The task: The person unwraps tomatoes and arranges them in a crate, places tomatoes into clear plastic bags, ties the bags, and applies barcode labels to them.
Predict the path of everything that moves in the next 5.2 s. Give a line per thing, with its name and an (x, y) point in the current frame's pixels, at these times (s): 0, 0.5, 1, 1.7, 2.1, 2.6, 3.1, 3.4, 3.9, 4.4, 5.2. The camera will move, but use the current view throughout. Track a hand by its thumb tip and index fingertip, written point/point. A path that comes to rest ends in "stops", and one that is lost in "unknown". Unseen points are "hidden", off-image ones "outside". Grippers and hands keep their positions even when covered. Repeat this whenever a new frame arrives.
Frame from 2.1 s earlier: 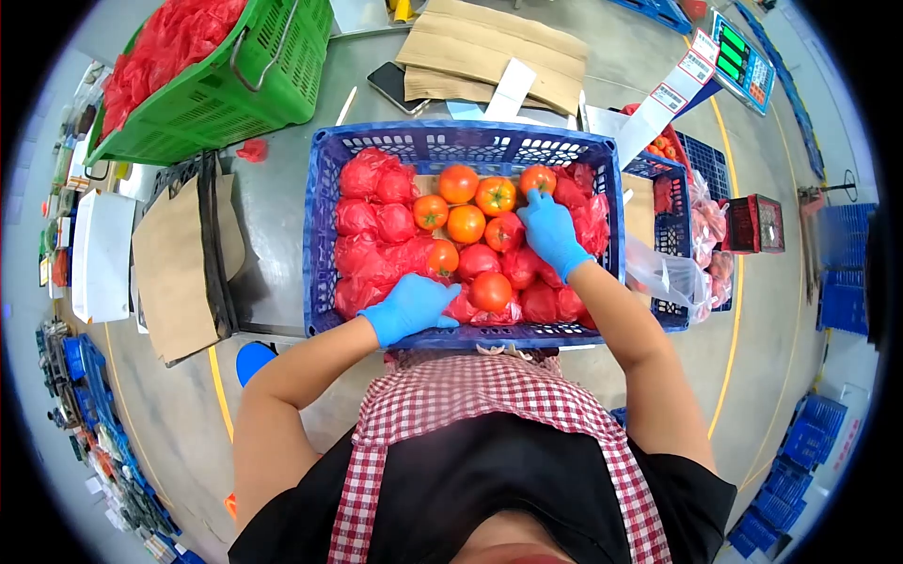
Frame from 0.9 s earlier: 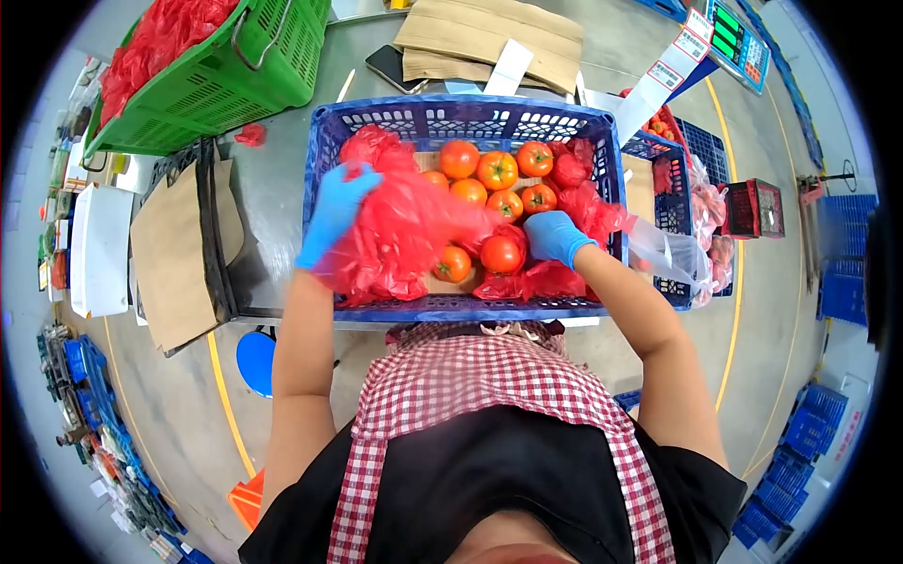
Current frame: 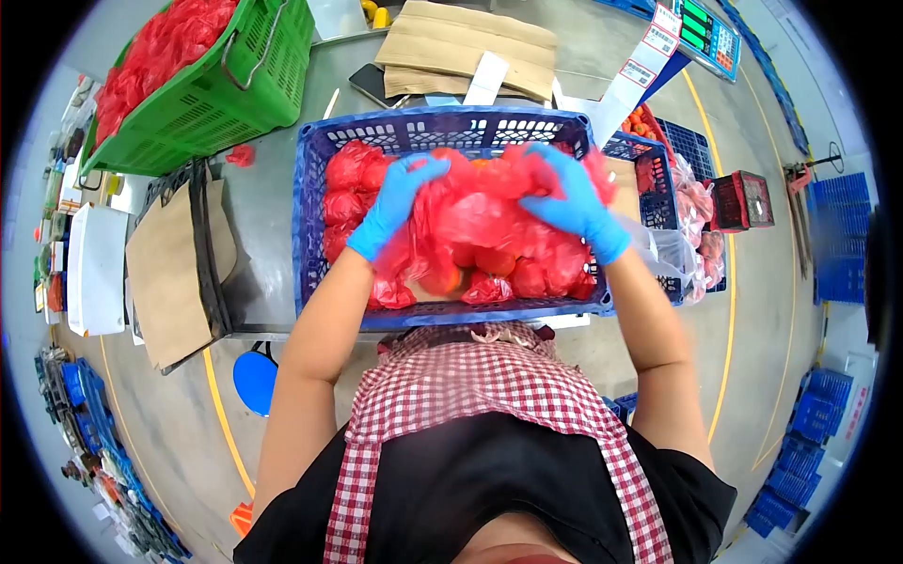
clear plastic bag: (663, 252) (663, 252) (663, 252) (663, 252) (663, 252) (663, 252) (663, 252) (663, 252) (628, 245) (635, 223) (639, 234)
bunch of red plastic wrappers: (430, 226) (383, 229) (359, 203) (114, 40) (168, 44) (168, 44) hidden hidden hidden hidden hidden
bunch of red plastic wrappers: (525, 211) (405, 195) (379, 169) (133, 34) (184, 31) (184, 31) hidden hidden hidden hidden hidden
red tomato: hidden hidden hidden (371, 208) (397, 199) (434, 212) (632, 230) (689, 238) (624, 247) hidden hidden
red tomato: hidden hidden hidden (482, 255) (482, 255) (515, 238) (643, 232) (703, 243) hidden hidden hidden
left hand: (445, 169)/(450, 173) (365, 167)/(390, 147) (360, 160)/(382, 141) unknown
right hand: (522, 201)/(518, 162) (371, 184)/(365, 113) (372, 193)/(365, 134) (432, 183)/(429, 143) (514, 243)/(519, 201) (522, 248)/(503, 217) (665, 231)/(627, 202) (718, 247)/(693, 229) (623, 242)/(624, 243) (640, 226)/(635, 224) (527, 254)/(512, 234)

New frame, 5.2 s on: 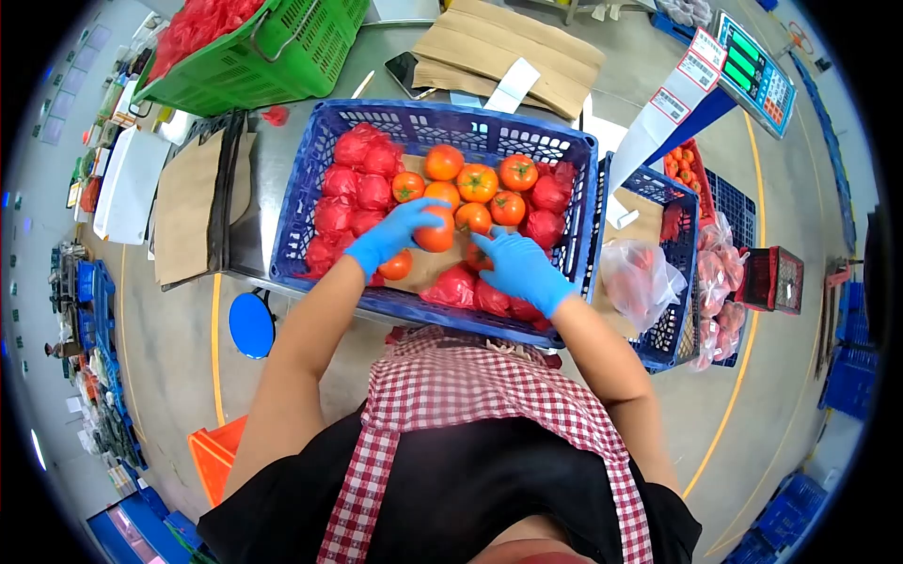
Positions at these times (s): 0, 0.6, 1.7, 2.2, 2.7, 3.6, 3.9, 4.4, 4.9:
orange-red tomato: (433, 228) (431, 214) (510, 257) (520, 312) (494, 322) (381, 302) (344, 302) (365, 295) (474, 241)
orange-red tomato with green stem: (480, 254) (535, 221) (573, 272) (561, 284) (536, 280) (474, 266) (465, 259) (451, 248) (451, 248)
orange-red tomato with green stem: (407, 223) (407, 223) (407, 223) (407, 223) (407, 223) (407, 223) (398, 219) (459, 225) (561, 253)
left hand: (441, 218)/(448, 208) (418, 188)/(445, 178) (538, 253)/(558, 218) (573, 296)/(577, 274) (536, 282)/(540, 275) (373, 270)/(405, 261) (326, 272)/(349, 255) (361, 271)/(382, 249) (485, 261)/(489, 196)
right hand: (489, 268)/(480, 244) (571, 212)/(516, 197) (592, 296)/(643, 210) (587, 294)/(615, 234) (546, 310)/(560, 229) (469, 288)/(466, 245) (389, 237)/(393, 205) (482, 208)/(441, 191) (608, 264)/(543, 223)

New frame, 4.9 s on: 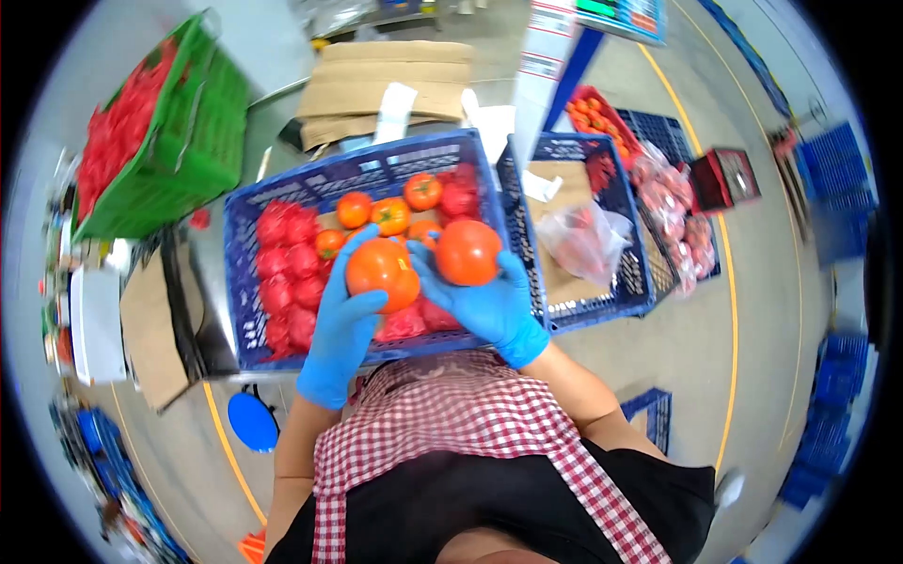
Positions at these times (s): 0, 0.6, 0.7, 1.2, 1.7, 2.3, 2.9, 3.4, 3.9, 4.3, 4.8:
clear plastic bag: (584, 241) (600, 221) (593, 223) (593, 228) (582, 226) stops
orange-red tomato: (382, 275) (633, 255) (636, 258) (599, 228) hidden hidden hidden hidden hidden hidden hidden
orange-red tomato with green stem: (467, 252) (657, 261) (659, 266) (610, 223) hidden hidden hidden hidden hidden hidden hidden
orange tomato with green stem: (330, 244) (330, 244) (330, 244) (330, 244) (330, 244) (332, 242) (307, 255) (362, 237) (534, 204) (598, 233) (603, 260)
yellow-orange tomato: (389, 216) (389, 216) (389, 216) (389, 216) (389, 216) (389, 216) (387, 222) (423, 206) (590, 200) (618, 220) (612, 241)
orange-red tomato with green stem: (348, 311) (348, 311) (348, 311) (348, 311) (348, 311) (348, 311) (348, 311) (348, 311) (351, 309) (353, 308) (335, 269)
left hand: (381, 291)/(373, 232) (611, 237)/(616, 211) (614, 242)/(619, 215) (573, 217)/(569, 219) (594, 239)/(586, 234) (338, 248)/(319, 221) (298, 285)/(291, 224) (351, 257)/(349, 201) (516, 230)/(503, 170) (364, 322)/(351, 287) (332, 256)/(339, 251)
right hand: (507, 244)/(436, 233) (680, 267)/(649, 242) (681, 270)/(651, 247) (623, 217)/(607, 214) (574, 224)/(570, 227) (557, 200)/(552, 181) (394, 229)/(365, 223) (449, 190)/(397, 192) (598, 197)/(567, 178) (638, 216)/(614, 215) (623, 226)/(602, 228)

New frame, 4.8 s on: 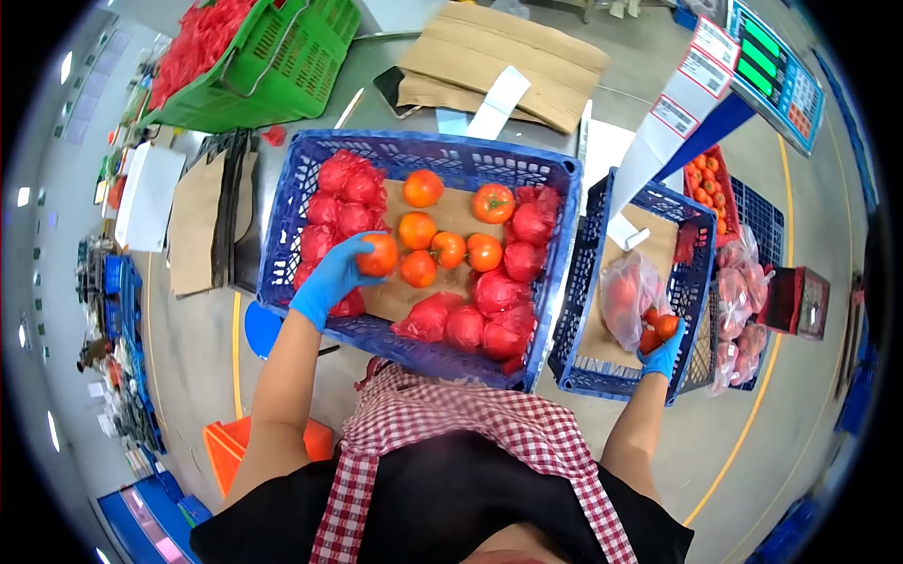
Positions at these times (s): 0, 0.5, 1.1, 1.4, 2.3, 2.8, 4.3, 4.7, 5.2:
clear plastic bag: (631, 298) (630, 296) (632, 301) (610, 313) (684, 334) (682, 322) (679, 312) (670, 314) (654, 323)
orange tomato with green stem: (649, 338) (645, 333) (639, 327) (633, 325) hidden hidden hidden hidden hidden
yellow-orange tomato: (666, 326) (649, 302) (634, 306) (621, 311) hidden hidden hidden hidden hidden
orange-red tomato with green stem: (375, 254) (390, 229) (380, 217) (343, 277) (663, 338) hidden hidden hidden hidden
orange tomato with yellow top: (422, 188) (422, 188) (409, 190) (386, 237) (676, 330) hidden (650, 323) stops
left hand: (373, 244)/(386, 236) (401, 199)/(394, 185) (399, 185)/(415, 194) (344, 208)/(416, 226) (689, 313)/(679, 318) (653, 315)/(657, 310) (636, 326)/(649, 291) (623, 282)/(619, 273) (638, 296)/(645, 276)
right hand: (683, 318)/(663, 307) (638, 296)/(649, 300) (630, 339)/(649, 332) (608, 343)/(625, 331) (675, 342)/(676, 336) (690, 359)/(689, 347) (694, 356)/(692, 343) (679, 341)/(674, 336) (668, 345)/(665, 339)

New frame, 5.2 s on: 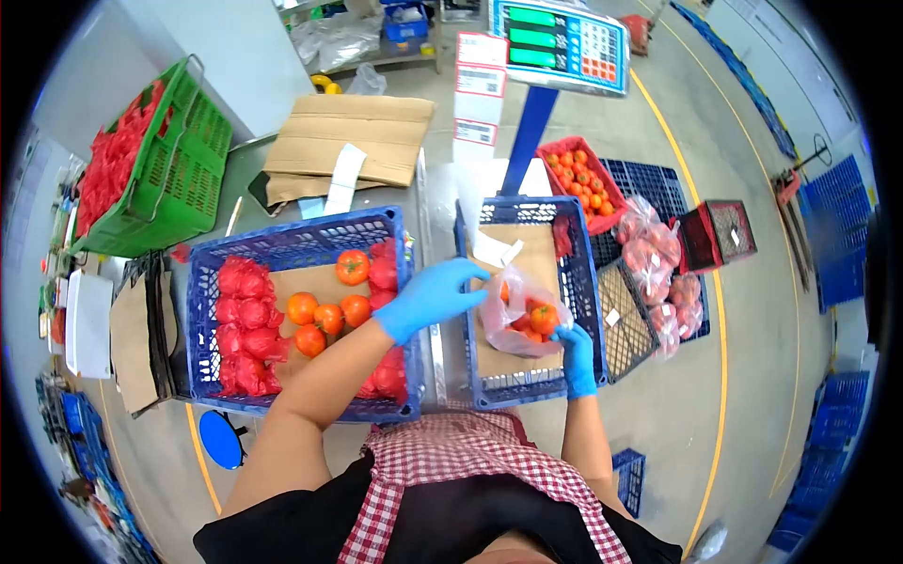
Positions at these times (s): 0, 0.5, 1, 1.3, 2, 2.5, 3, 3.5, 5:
red tomato with green stem: (353, 266) (353, 266) (360, 264) (335, 274) (476, 296) (567, 310) hidden hidden hidden
orange-red tomato: (356, 310) (356, 310) (356, 310) (356, 310) (356, 310) (356, 310) (356, 310) (356, 310) (340, 274)
left hand: (478, 294)/(482, 275) (272, 305)/(273, 294) (363, 280)/(355, 247) (303, 262)/(338, 261) unknown
right hand: (560, 330)/(556, 326) (549, 321)/(547, 317) (546, 330)/(545, 328) (548, 335)/(547, 334) (566, 330)/(561, 326) (571, 338)/(570, 314) (580, 338)/(575, 322) (565, 324)/(559, 315) (567, 320)/(559, 315)

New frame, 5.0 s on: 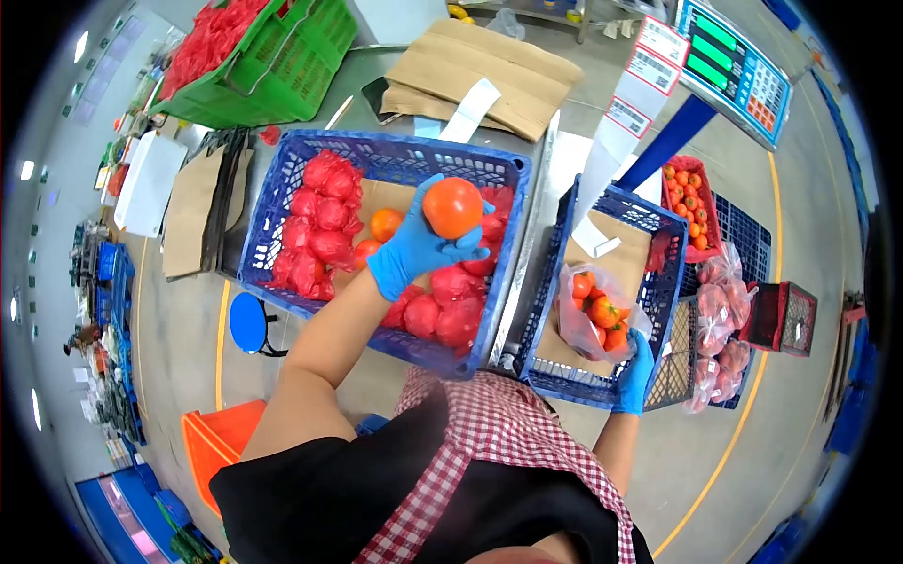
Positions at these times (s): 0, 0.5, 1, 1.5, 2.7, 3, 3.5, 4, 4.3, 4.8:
orange-red tomato: (453, 207) (613, 320) hidden hidden hidden hidden hidden hidden hidden hidden
left hand: (457, 219)/(481, 215) (610, 336)/(615, 319) (590, 274)/(594, 260) (620, 290)/(624, 297) (621, 297)/(616, 306) (611, 306)/(605, 315) (618, 324)/(625, 324) (620, 329)/(617, 329) (598, 327)/(596, 329) (635, 90)/(608, 40)
right hand: (639, 338)/(632, 330) (645, 348)/(637, 341) (644, 352)/(639, 346) (640, 346)/(630, 335) (632, 332)/(625, 335) (629, 339)/(629, 341) (631, 326)/(628, 317) (637, 329)/(639, 329) (630, 323)/(630, 324) (686, 275)/(691, 258)

